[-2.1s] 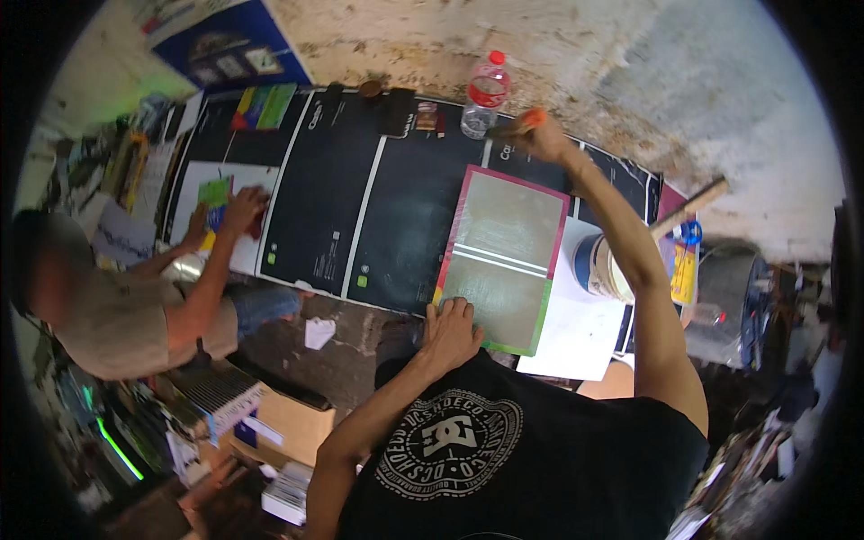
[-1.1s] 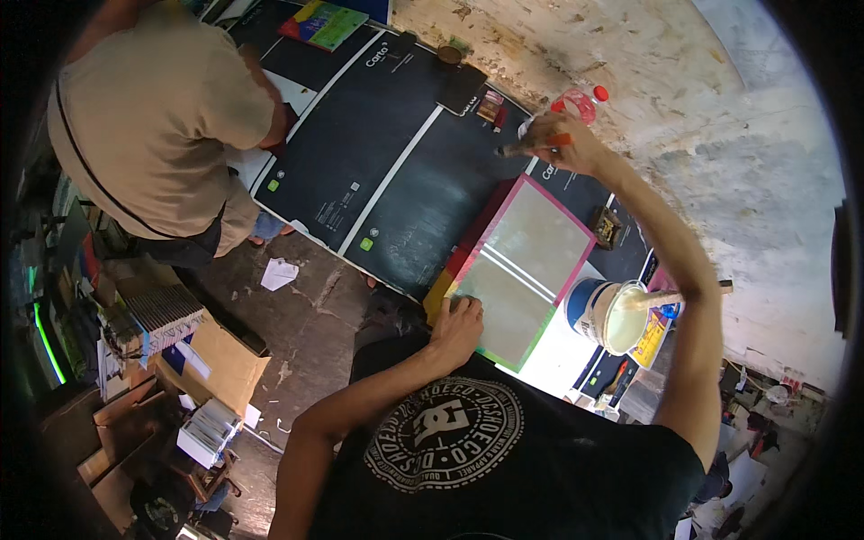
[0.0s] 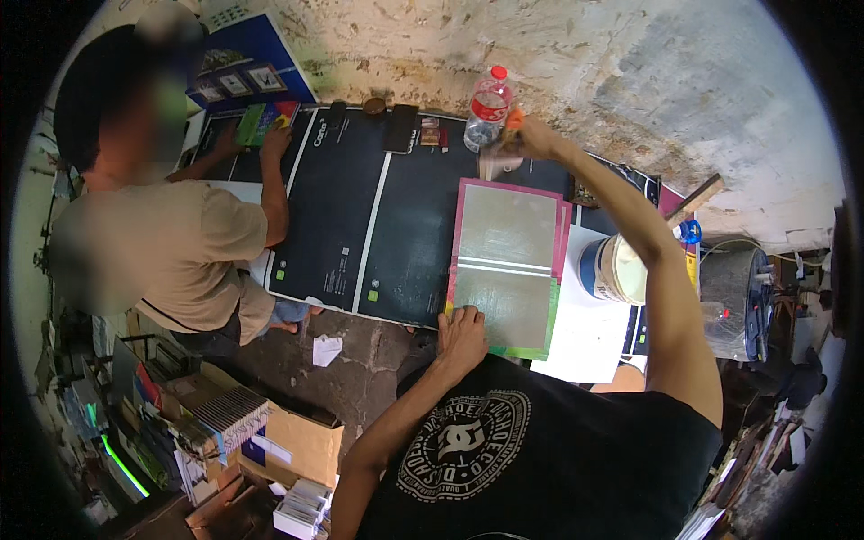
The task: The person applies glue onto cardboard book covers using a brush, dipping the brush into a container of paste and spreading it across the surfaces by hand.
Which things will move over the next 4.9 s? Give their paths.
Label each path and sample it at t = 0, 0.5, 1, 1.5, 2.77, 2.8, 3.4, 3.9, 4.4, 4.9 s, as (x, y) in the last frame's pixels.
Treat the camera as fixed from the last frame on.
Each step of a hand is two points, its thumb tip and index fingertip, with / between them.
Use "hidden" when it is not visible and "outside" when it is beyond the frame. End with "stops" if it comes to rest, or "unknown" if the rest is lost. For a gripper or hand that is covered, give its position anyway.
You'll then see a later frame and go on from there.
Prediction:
wide brush with orange-tipped handle: (505, 146) (581, 165) (489, 170) (532, 102) (701, 316) (702, 309) (634, 255) (645, 260) (623, 219) (566, 226)
cardboard book cover with colorful edges: (505, 266) (511, 264) (504, 266) (497, 268) (328, 242) (331, 241) (209, 232) stops
left hand: (479, 337)/(478, 319) (474, 325)/(473, 303) (475, 306)/(471, 268) (464, 250)/(445, 228) (304, 239)/(307, 235) (305, 246)/(310, 241) (451, 324)/(452, 290) (380, 308)/(378, 310) (456, 320)/(451, 270) (465, 342)/(470, 275)
right hand: (506, 165)/(501, 149) (570, 167)/(574, 161) (490, 189)/(493, 178) (515, 107)/(513, 89) (699, 334)/(704, 323) (704, 317)/(705, 310) (633, 253)/(640, 253) (645, 242)/(648, 254) (616, 234)/(627, 214) (565, 230)/(563, 219)

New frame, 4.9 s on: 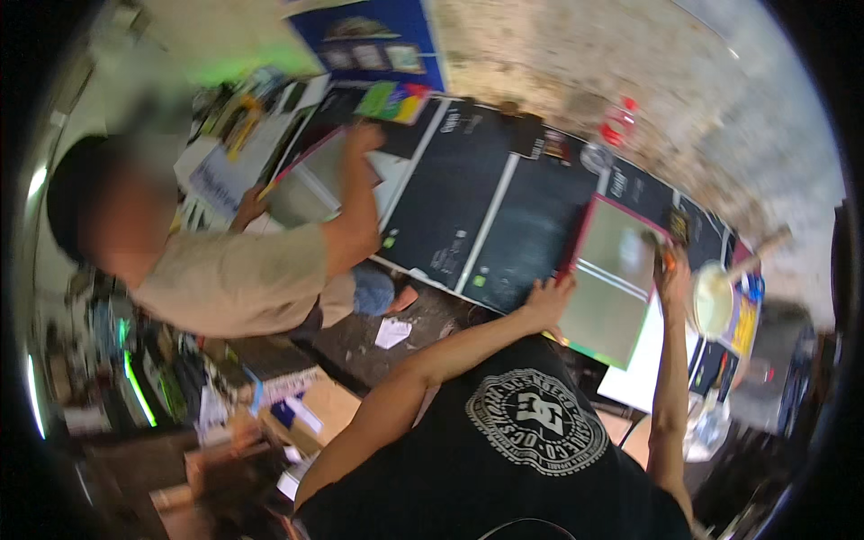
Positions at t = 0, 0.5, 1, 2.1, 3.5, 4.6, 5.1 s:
wide brush with orange-tipped handle: (660, 252) (718, 249) (679, 220) (637, 193) (622, 221) (629, 300) (635, 368)
right hand: (659, 256)/(659, 246) (717, 244)/(719, 242) (672, 220)/(673, 216) (626, 211)/(624, 200) (619, 229)/(613, 215) (622, 289)/(629, 297) (645, 355)/(634, 373)

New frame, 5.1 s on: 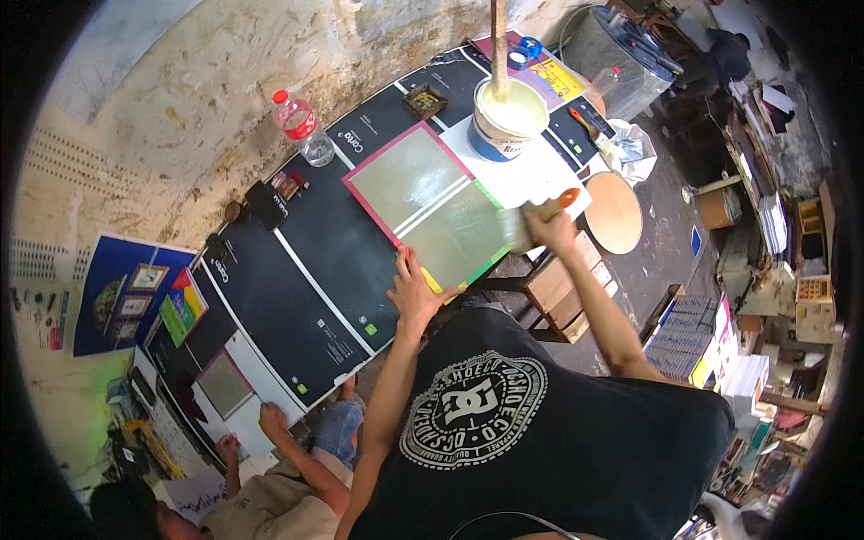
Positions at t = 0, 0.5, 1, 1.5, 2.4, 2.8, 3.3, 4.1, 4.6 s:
wide brush with orange-tipped handle: (535, 219) (544, 189) (533, 240) (515, 211) (482, 140) (467, 128) (463, 115) (513, 214) (545, 93)
left hand: (461, 291)/(410, 250) (465, 289)/(414, 246) (455, 290)/(404, 247) (454, 291)/(401, 249) (457, 294)/(403, 251) (450, 298)/(395, 257) (449, 298)/(397, 254) (453, 292)/(402, 250) (416, 275)/(390, 254)
right hand: (528, 204)/(539, 221) (525, 191)/(528, 196) (538, 250)/(535, 245) (515, 202)/(514, 222) (474, 142)/(479, 142) (461, 134)/(469, 143) (459, 122)/(461, 126) (504, 217)/(508, 216) (543, 101)/(542, 96)

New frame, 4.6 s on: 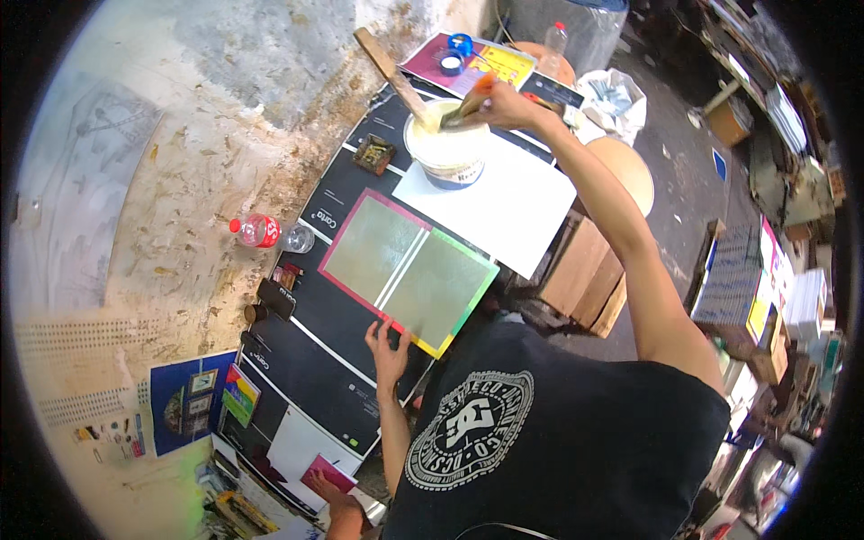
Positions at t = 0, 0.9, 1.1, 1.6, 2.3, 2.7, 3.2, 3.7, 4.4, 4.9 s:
wide brush with orange-tipped handle: (467, 108) (391, 304) (423, 276) (375, 291) (338, 319) (340, 334) (401, 298) (399, 287) (421, 311) (462, 359)
left hand: (411, 333)/(386, 319) (345, 207)/(364, 221) (385, 210)/(377, 233) (391, 201)/(391, 218) (392, 193)/(370, 227) (393, 197)/(365, 227) (399, 193)/(390, 227) (392, 193)/(383, 212) (391, 197)/(384, 205) (389, 199)/(382, 202)
right hand: (468, 120)/(466, 112) (391, 318)/(379, 307) (418, 280)/(409, 275) (388, 301)/(371, 289) (346, 321)/(337, 314) (355, 341)/(342, 331) (399, 303)/(387, 299) (419, 308)/(399, 300) (429, 312)/(408, 305) (474, 359)/(452, 355)

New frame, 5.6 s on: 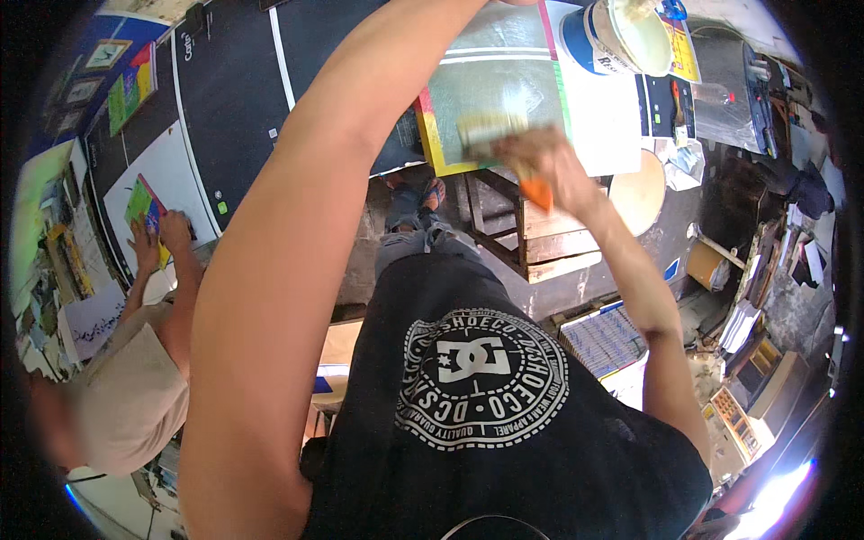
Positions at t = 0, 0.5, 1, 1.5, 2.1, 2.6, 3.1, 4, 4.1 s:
wide brush with orange-tipped handle: (510, 155) (535, 173) (575, 181) (613, 183) (608, 183) (633, 171) (654, 172) outside outside
left hand: outside outside outside (537, 3)/outside (455, 172)/(447, 141) (442, 195)/(441, 161) (456, 186)/(439, 160) (477, 159)/(449, 134) (475, 162)/(448, 136)
right hand: (523, 165)/(497, 150) (545, 179)/(529, 169) (585, 183)/(573, 178) (609, 181)/(598, 173) (584, 177)/(591, 177) (616, 152)/(619, 157) (636, 147)/(632, 155) outside outside

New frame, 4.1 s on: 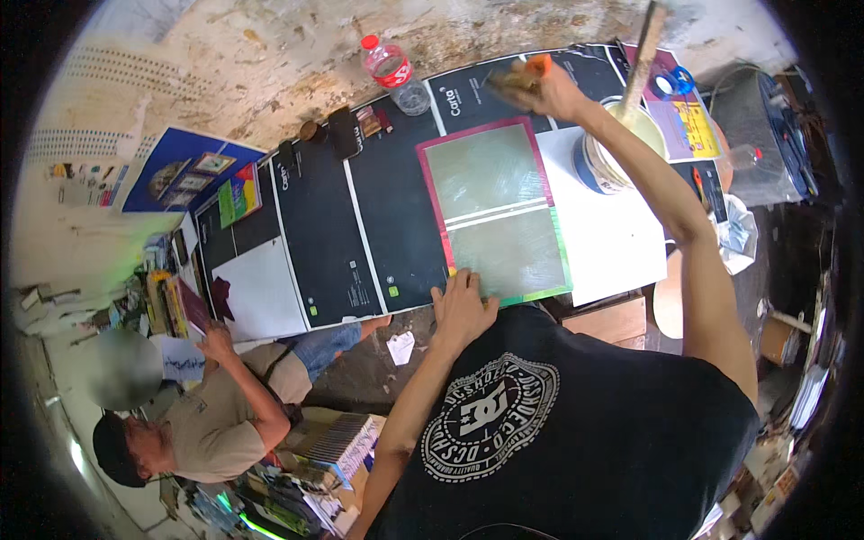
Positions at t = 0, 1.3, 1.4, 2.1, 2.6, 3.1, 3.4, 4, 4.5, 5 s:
wide brush with orange-tipped handle: (518, 80) (437, 86) (437, 84) (412, 143) (322, 167) (458, 124) (605, 191) (661, 333) (709, 264) (637, 146)
cardboard book cover with colorful edges: (497, 212) (497, 212) (497, 212) (497, 212) (492, 211) (493, 213) (493, 207) (396, 245) (376, 255) (369, 260)
left hand: (492, 300)/(475, 279) (502, 307)/(478, 277) (501, 306)/(477, 278) (506, 306)/(483, 278) (502, 300)/(478, 274) (440, 225)/(432, 223) (439, 216)/(432, 220) (350, 255)/(351, 255) (338, 261)/(334, 260) (373, 317)/(374, 312)
right hand: (514, 104)/(509, 94) (443, 98)/(435, 87) (438, 105)/(429, 91) (412, 145)/(406, 140) (337, 170)/(328, 154) (434, 138)/(426, 108) (587, 187)/(595, 186) (668, 326)/(670, 321) (711, 265)/(708, 258) (640, 144)/(646, 140)

